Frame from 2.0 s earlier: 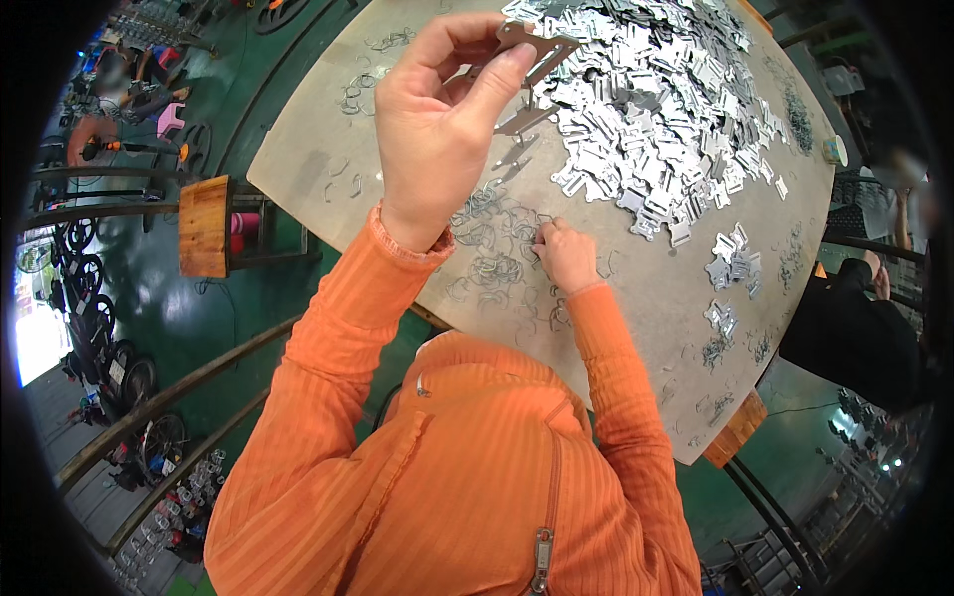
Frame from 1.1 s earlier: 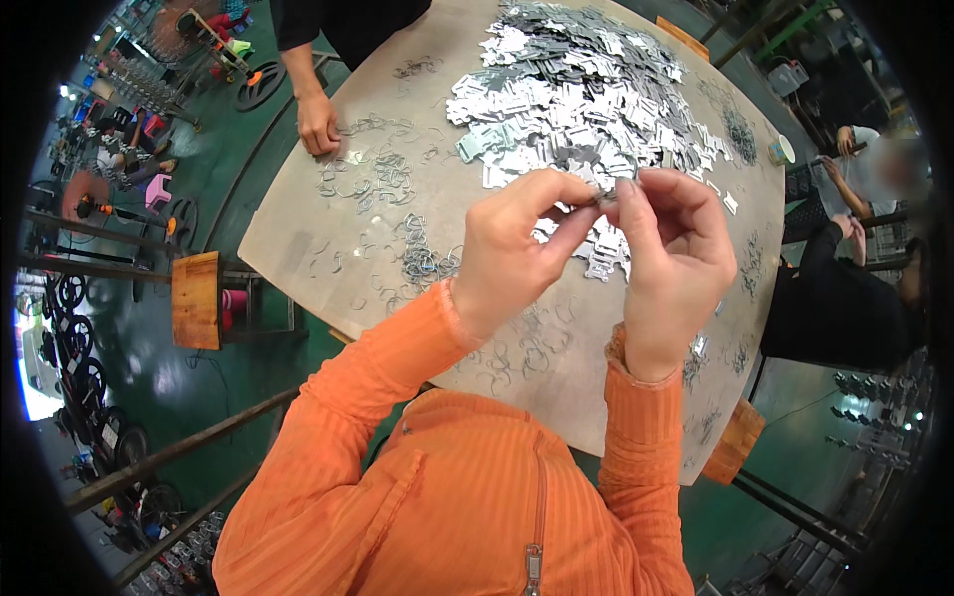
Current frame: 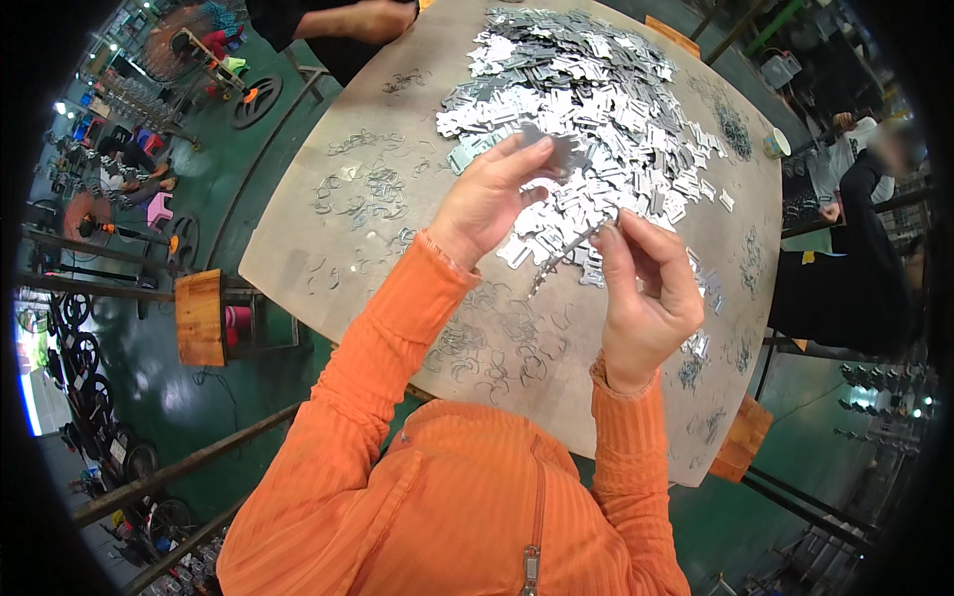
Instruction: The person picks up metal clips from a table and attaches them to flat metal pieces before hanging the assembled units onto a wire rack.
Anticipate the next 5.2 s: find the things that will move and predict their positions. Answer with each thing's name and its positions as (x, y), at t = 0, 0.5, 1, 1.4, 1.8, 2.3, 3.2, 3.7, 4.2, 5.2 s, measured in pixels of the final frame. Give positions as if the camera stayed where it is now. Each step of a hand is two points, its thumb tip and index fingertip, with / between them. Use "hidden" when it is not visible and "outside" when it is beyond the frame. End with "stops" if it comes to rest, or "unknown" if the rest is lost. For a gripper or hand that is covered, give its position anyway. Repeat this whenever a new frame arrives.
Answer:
chain of hooked metal plates: (569, 250) (573, 250) (563, 246) (534, 238) (456, 203) (376, 187) (645, 184) (629, 216) (608, 234) (570, 224)
slotted metal plate: (552, 150) (578, 156) (586, 139) (579, 124) (500, 108) (386, 100) (655, 177) (675, 184) (644, 207) hidden
slotted metal plate: hidden hidden hidden hidden hidden hidden hidden hidden (561, 104) (663, 69)
small wire hook: hidden hidden hidden hidden hidden (490, 244) (705, 145) (752, 154) (695, 169) hidden
left hand: (541, 150)/(548, 142) (584, 173)/(566, 158) (590, 160)/(570, 150) (574, 142)/(555, 133) (457, 60)/(444, 55) (367, 89)/(357, 88) (615, 243)/(629, 175) (523, 256)/(517, 236) (547, 98)/(550, 63) (649, 55)/outside
right hand: (605, 234)/(622, 214) (612, 224)/(634, 205) (602, 211)/(619, 196) (575, 195)/(595, 177) (501, 271)/(502, 268) (485, 249)/(491, 243) (717, 149)/(743, 115) (731, 179)/(763, 143) (674, 195)/(706, 164) (634, 133)/(659, 112)

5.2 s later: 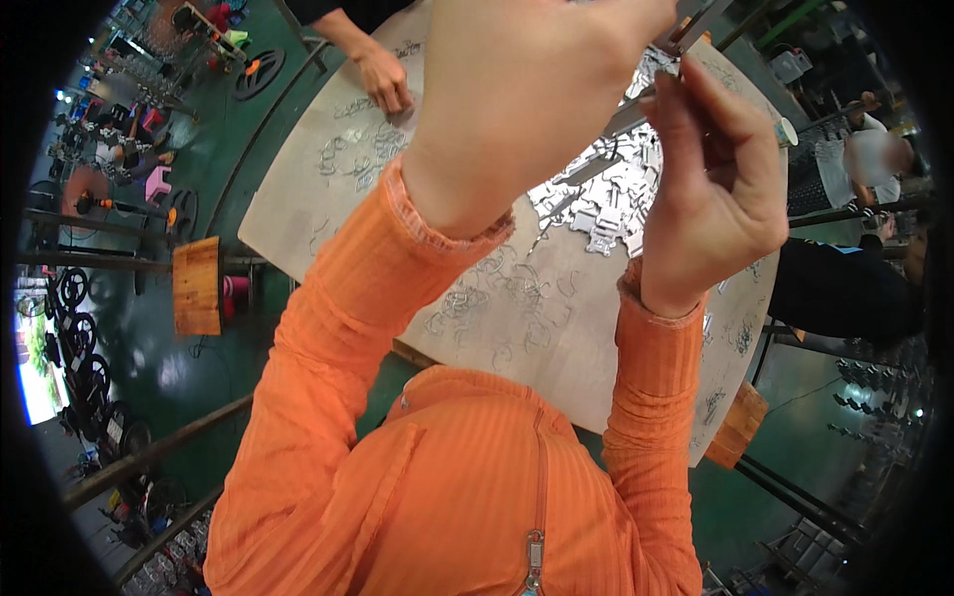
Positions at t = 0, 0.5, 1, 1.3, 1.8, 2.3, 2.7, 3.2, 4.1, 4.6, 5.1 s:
chain of hooked metal plates: (596, 161) (547, 130) (548, 95) (548, 71) (669, 54) (702, 178) (685, 176) (669, 182) (576, 122) (463, 326) (318, 591)
slotted metal plate: (689, 21) outside outside outside (712, 27) (817, 101) (811, 106) (785, 143) hidden hidden hidden
slotted metal plate: hidden hidden hidden hidden hidden hidden (522, 181) outside hidden hidden hidden
left hand: (676, 6)/outside outside unknown
right hand: (658, 81)/(683, 62) (545, 236)/(545, 237) (504, 247)/(505, 244) (686, 60)/(673, 54) outside unknown

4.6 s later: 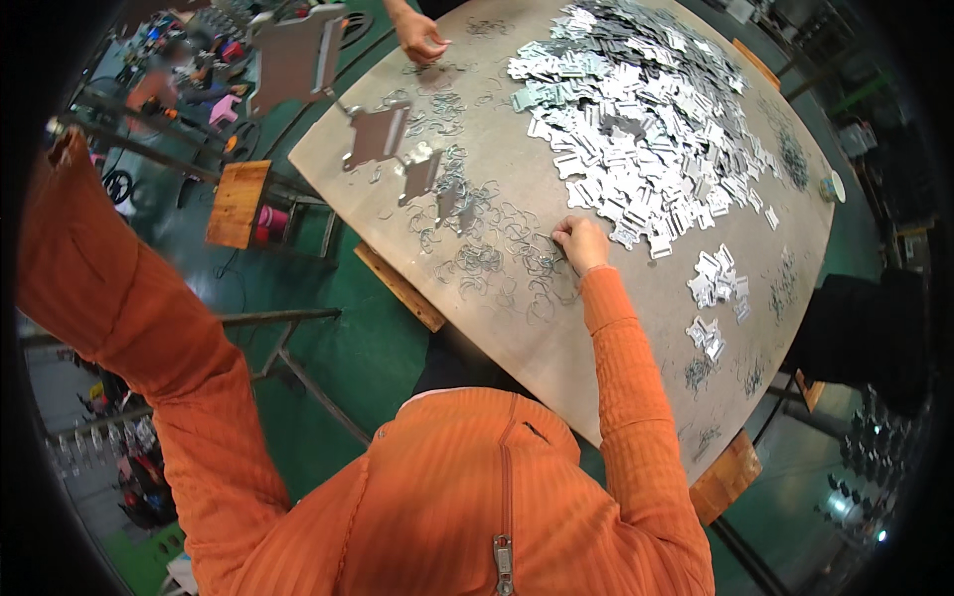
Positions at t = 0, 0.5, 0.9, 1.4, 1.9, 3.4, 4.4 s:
chain of hooked metal plates: (437, 174) (203, 408) (233, 579) outside outside outside outside
slotted metal plate: hidden hidden (189, 539) outside outside hidden hidden
right hand: (555, 234)/(558, 234) (555, 228)/(556, 219) (528, 218)/(528, 201) outside outside unknown

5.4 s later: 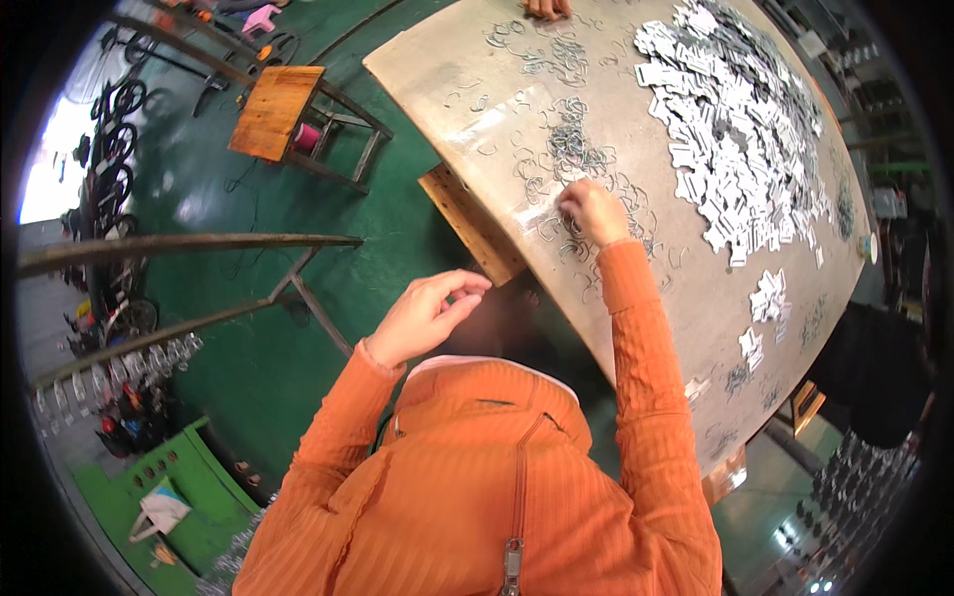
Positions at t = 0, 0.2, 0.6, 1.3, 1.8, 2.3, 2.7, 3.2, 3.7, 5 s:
short chain of hooked metal plates: hidden hidden hidden hidden hidden (725, 299) (728, 302) (705, 297) (704, 285) (629, 167)
slotted metal plate: hidden hidden hidden hidden hidden hidden (725, 230) (707, 239) (737, 252) (638, 154)
small wire hook: hidden hidden hidden (706, 331) (729, 309) (741, 297) (746, 302) (717, 292) (717, 276) hidden
left hand: (474, 299)/(482, 287) (463, 255)/(474, 245) (487, 213)/(499, 210) (698, 240)/(715, 230) (696, 257)/(705, 241) (719, 293)/(719, 293) (712, 262)/(718, 258) (707, 240)/(704, 228) (733, 251)/(732, 241) (633, 152)/(631, 145)
right hand: (566, 208)/(569, 203) (574, 218)/(574, 213) (572, 226)/(575, 220) (704, 331)/(701, 331) (730, 312)/(726, 311) (742, 302)/(738, 298) (743, 304)/(742, 303) (717, 299)/(716, 300) (715, 284)/(719, 285) (631, 267)/(634, 266)

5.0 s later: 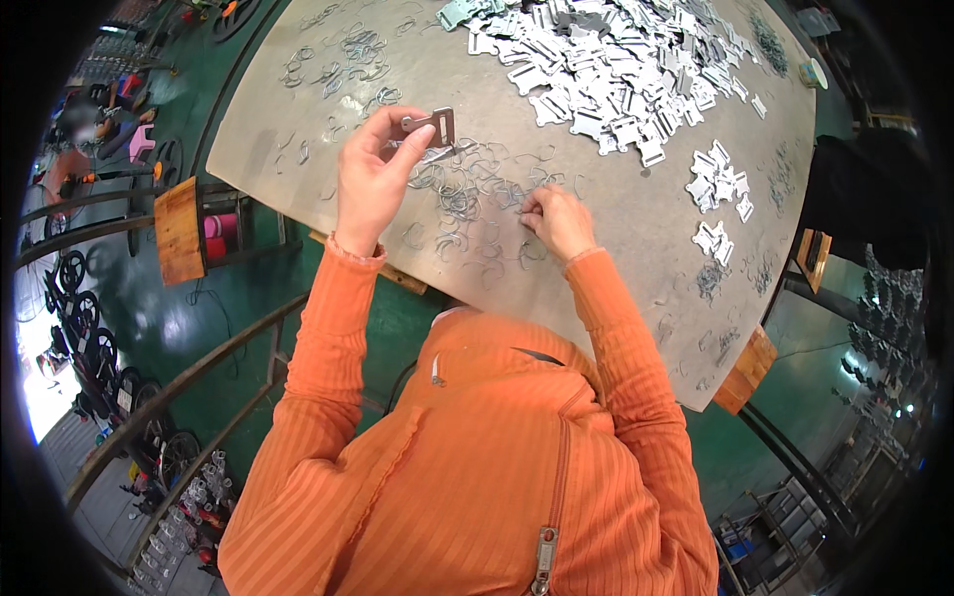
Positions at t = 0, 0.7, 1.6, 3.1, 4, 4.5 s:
short chain of hooked metal plates: (432, 146) (584, 191) (644, 199) (590, 143) (625, 177) (647, 178)
slotted metal plate: (431, 128) (585, 190) (657, 196) hidden hidden hidden
slotted metal plate: hidden hidden hidden (594, 126) (626, 169) (645, 176)
left hand: (427, 129)/(425, 119) (560, 199)/(573, 183) (583, 129)/(587, 108) (596, 140)/(574, 131) (609, 176)/(617, 159) (616, 179)/(647, 162)
right hand: (531, 216)/(534, 213) (606, 196)/(617, 187) (661, 216)/(679, 219) (571, 225)/(583, 218) (670, 191)/(660, 189) (669, 178)/(661, 177)

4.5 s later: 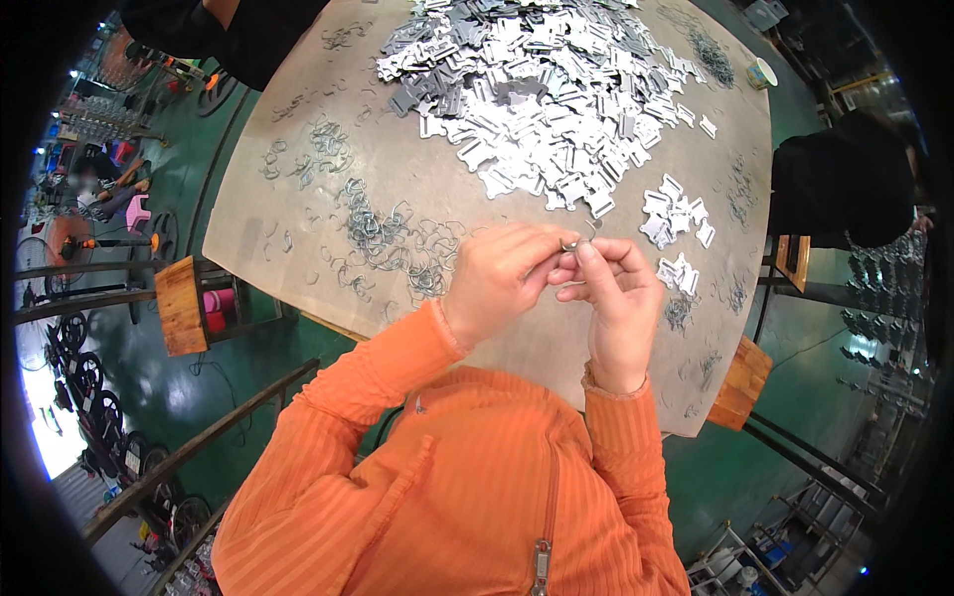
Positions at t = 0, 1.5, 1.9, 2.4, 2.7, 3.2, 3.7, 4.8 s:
short chain of hooked metal plates: (571, 247) (563, 248) (544, 256) (528, 202) (464, 144) (462, 187) (563, 219) (583, 234)
slotted metal plate: hidden (526, 146) (562, 197) (539, 152) (462, 104) (473, 156) (567, 212) (602, 226)
left hand: (547, 251)/(570, 232) (524, 158)/(522, 153) (558, 212)/(545, 199) (533, 170)/(514, 162) (456, 124)/(438, 116) (453, 163)/(451, 157) (543, 225)/(545, 202) (500, 128)/(496, 124)
right hand: (588, 245)/(582, 245) (584, 265)/(591, 260) (562, 257)/(567, 257) (573, 208)/(574, 204) (502, 241)/(507, 237) (531, 230)/(539, 219) (603, 219)/(619, 210) (624, 242)/(659, 243)

